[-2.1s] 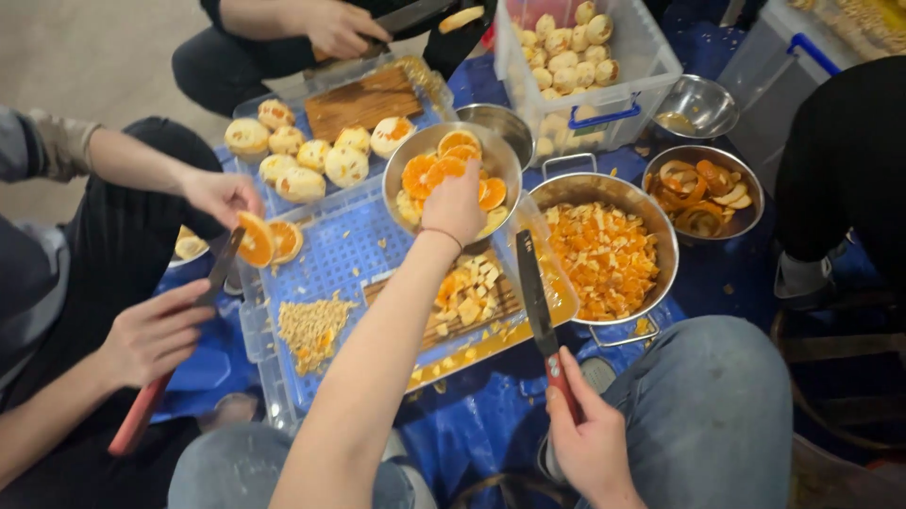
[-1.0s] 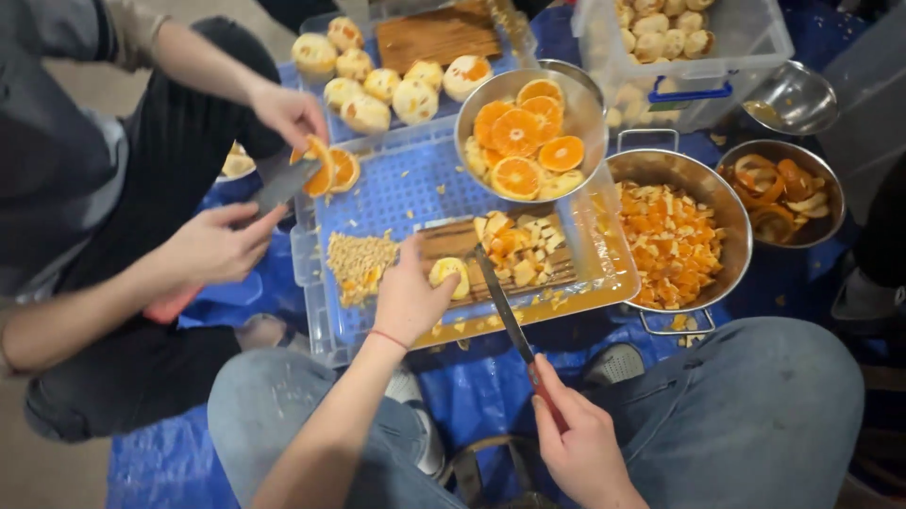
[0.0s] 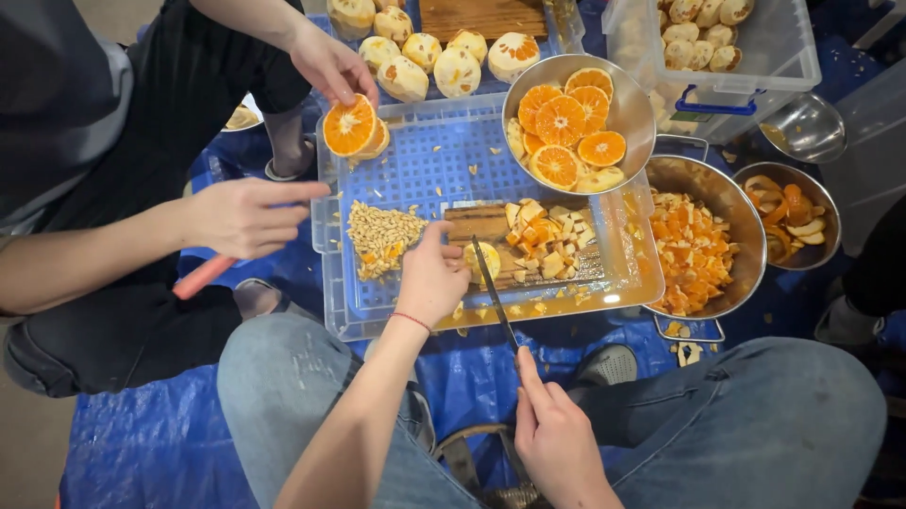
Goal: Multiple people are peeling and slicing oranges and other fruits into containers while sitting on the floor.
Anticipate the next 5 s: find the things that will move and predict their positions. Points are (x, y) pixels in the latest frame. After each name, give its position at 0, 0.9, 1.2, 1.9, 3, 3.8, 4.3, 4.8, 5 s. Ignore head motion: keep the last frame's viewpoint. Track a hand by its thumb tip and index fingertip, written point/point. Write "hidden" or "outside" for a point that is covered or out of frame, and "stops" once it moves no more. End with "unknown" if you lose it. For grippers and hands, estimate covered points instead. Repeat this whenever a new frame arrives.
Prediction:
knife with red handle: (505, 327) (503, 324) (502, 329) (503, 327) (532, 335) (510, 306) (515, 299) (504, 305) (502, 305)
left hand: (458, 271)/(450, 228) (454, 267)/(445, 224) (459, 265)/(444, 225) (456, 268)/(442, 228) (482, 275)/(475, 216) (474, 275)/(469, 221) (471, 270)/(465, 225) stops
right hand: (522, 401)/(521, 354) (520, 397)/(517, 349) (519, 402)/(518, 356) (526, 406)/(521, 357) (545, 403)/(545, 359) (519, 364)/(521, 317) (530, 366)/(529, 321) (518, 366)/(516, 320) (514, 367)/(515, 320)

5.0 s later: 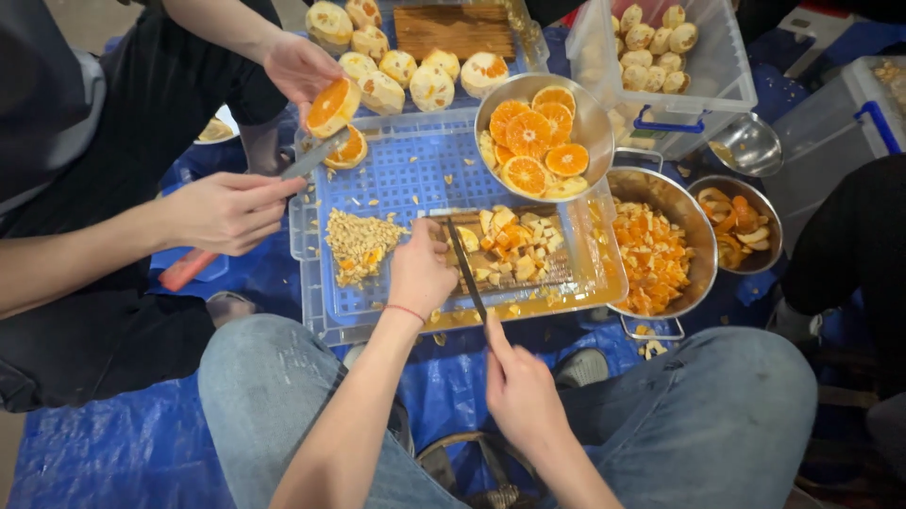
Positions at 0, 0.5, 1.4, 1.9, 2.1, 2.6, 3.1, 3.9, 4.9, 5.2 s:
knife with red handle: (477, 303) (481, 304) (546, 255) (598, 239) (619, 232) (672, 216) (827, 267) (720, 274) (651, 293) (675, 278)
wooden cutting board: (495, 253) (495, 253) (495, 253) (495, 253) (495, 253) (539, 272) (735, 246) (703, 180) (474, 255) (457, 259)
pile of diced orange pieces: (517, 245) (517, 245) (517, 245) (517, 245) (517, 245) (573, 263) (822, 251) hidden hidden hidden
right hand: (491, 361)/(490, 317) (496, 362)/(492, 318) (561, 324)/(563, 279) unknown

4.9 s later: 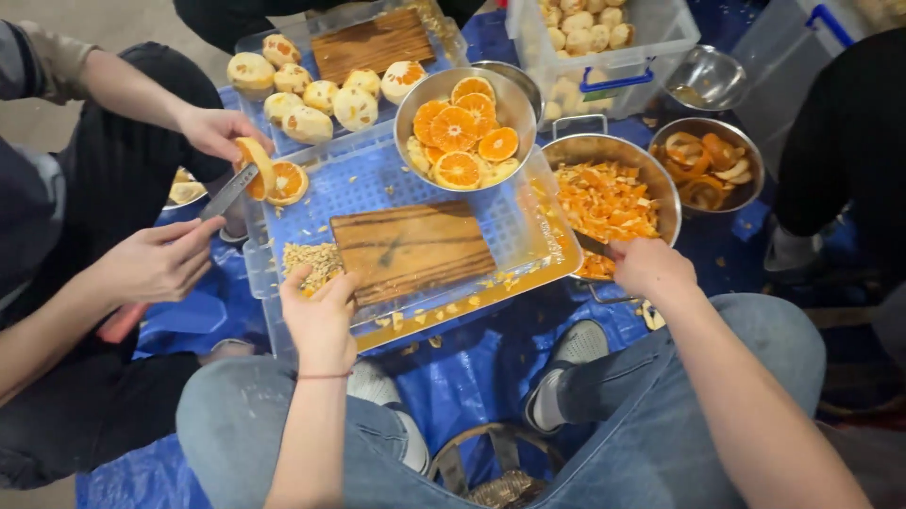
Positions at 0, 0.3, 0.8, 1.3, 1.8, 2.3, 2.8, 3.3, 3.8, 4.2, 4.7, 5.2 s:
knife with red handle: (606, 249) (625, 229) (589, 231) (638, 230) (615, 268) (657, 229) (641, 254) (640, 191) (496, 303) (462, 304) (455, 310) (444, 293)
wooden cutting board: (412, 250) (409, 257) (441, 249) stops
peeled orange slice: hidden hidden hidden hidden hidden hidden hidden (444, 242) (428, 263) (426, 259) stops
left hand: (355, 283)/(305, 267) (354, 292)/(329, 276) (385, 292)/(350, 269) (395, 299)/(344, 266) (399, 299)/(348, 264) (458, 172)/(449, 144) (451, 134)/(467, 90) (431, 224)/(397, 194) (434, 287)/(406, 227) (429, 288)/(404, 222) (423, 286)/(396, 225) (419, 283)/(390, 225)
right hand: (617, 259)/(609, 258) (638, 238)/(637, 244) (600, 245)/(594, 240) (664, 243)/(665, 243) (641, 272)/(640, 274) (676, 236)/(677, 235) (664, 261)/(657, 267) (653, 227)/(658, 206) (528, 370)/(522, 322) (486, 368)/(481, 322) (484, 380)/(478, 334) (469, 357)/(465, 311)

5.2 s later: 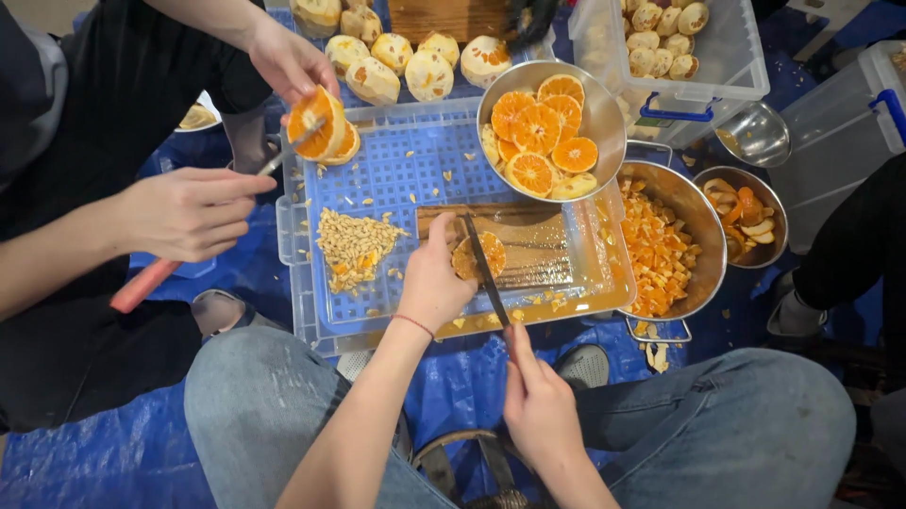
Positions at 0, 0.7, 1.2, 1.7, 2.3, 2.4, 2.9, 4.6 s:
knife with red handle: (497, 303) (486, 306) (562, 326) (556, 320) (523, 304) (527, 317) (517, 307) hidden
peeled orange slice: (478, 256) (482, 255) (504, 254) (493, 252) (488, 250) (488, 248) (494, 249) (477, 238)
left hand: (468, 284)/(453, 216) (462, 279)/(449, 220) (507, 273)/(505, 208) (494, 280)/(484, 214) (495, 276)/(482, 208) (493, 276)/(481, 209) (495, 276)/(477, 208) (466, 266)/(448, 207)
right hand: (512, 375)/(518, 327) (501, 378)/(506, 330) (574, 404)/(581, 357) (567, 394)/(574, 348) (535, 371)/(541, 325) (542, 387)/(546, 342) (532, 371)/(535, 327) (512, 384)/(511, 361)

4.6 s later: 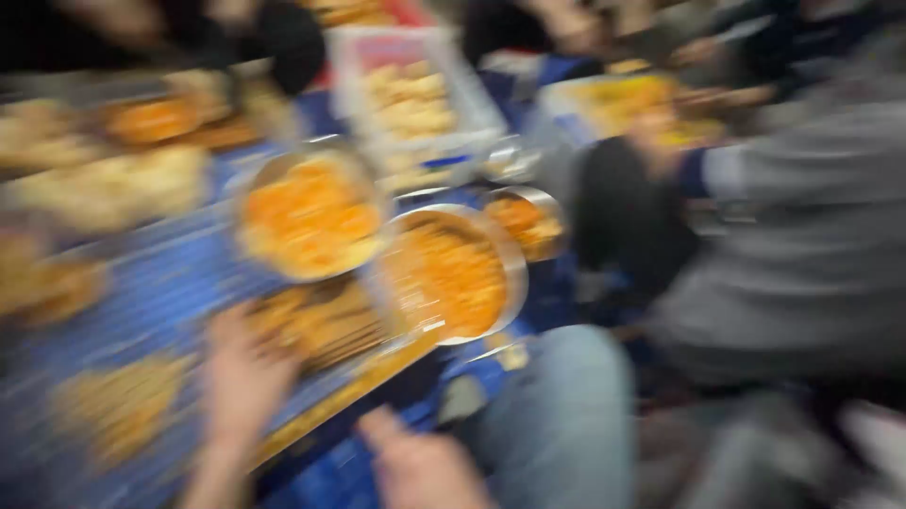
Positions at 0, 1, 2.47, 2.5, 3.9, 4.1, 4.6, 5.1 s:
knife with red handle: hidden (344, 360) (416, 262) (416, 261) (382, 374) (357, 381) (318, 366) (327, 387)
peeled orange slice: (294, 322) (355, 301) stops
left hand: (288, 356)/(245, 307) (272, 354)/(252, 314) (313, 351)/(294, 319) (313, 349)/(294, 317) (280, 350)/(229, 306) (294, 362)/(241, 302) (292, 365)/(244, 303) (284, 370)/(234, 306)
right hand: (373, 451)/(368, 427) (365, 426)/(365, 377) (449, 264)/(436, 249) (449, 266)/(435, 250) (424, 421)/(405, 376) (405, 453)/(388, 401) (360, 428)/(339, 377) (376, 458)/(353, 405)

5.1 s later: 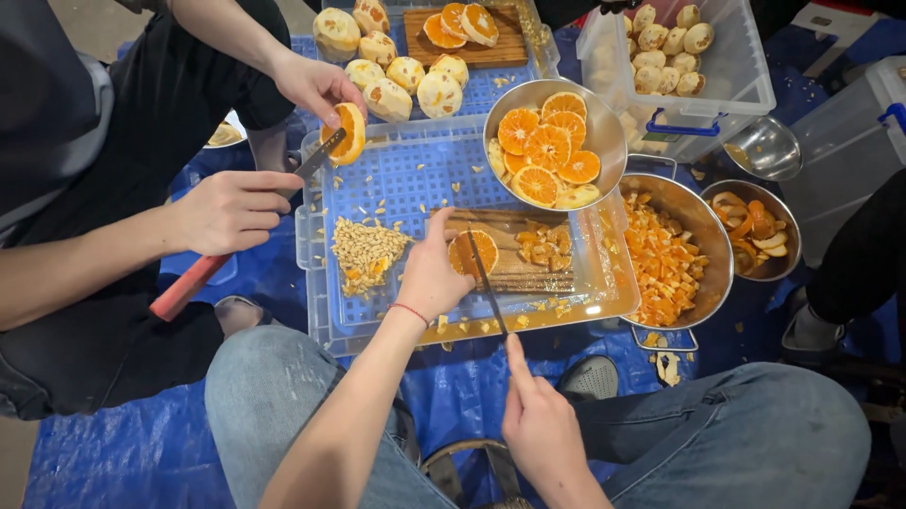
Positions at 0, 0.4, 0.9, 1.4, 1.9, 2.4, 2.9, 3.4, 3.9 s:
knife with red handle: (497, 312) (481, 289) (486, 313) (514, 319) (535, 320) (523, 313) (518, 310) (502, 294) (503, 296)
left hand: (466, 281)/(450, 210) (465, 279)/(449, 213) (462, 273)/(443, 209) (479, 271)/(463, 208) (491, 281)/(483, 206) (487, 282)/(474, 212) stops
right hand: (516, 393)/(514, 339) (497, 363)/(498, 312) (504, 393)/(503, 343) (521, 396)/(526, 346) (551, 404)/(553, 354) (536, 392)/(536, 341) (528, 380)/(530, 327) (513, 361)/(515, 311) (513, 368)/(517, 317)

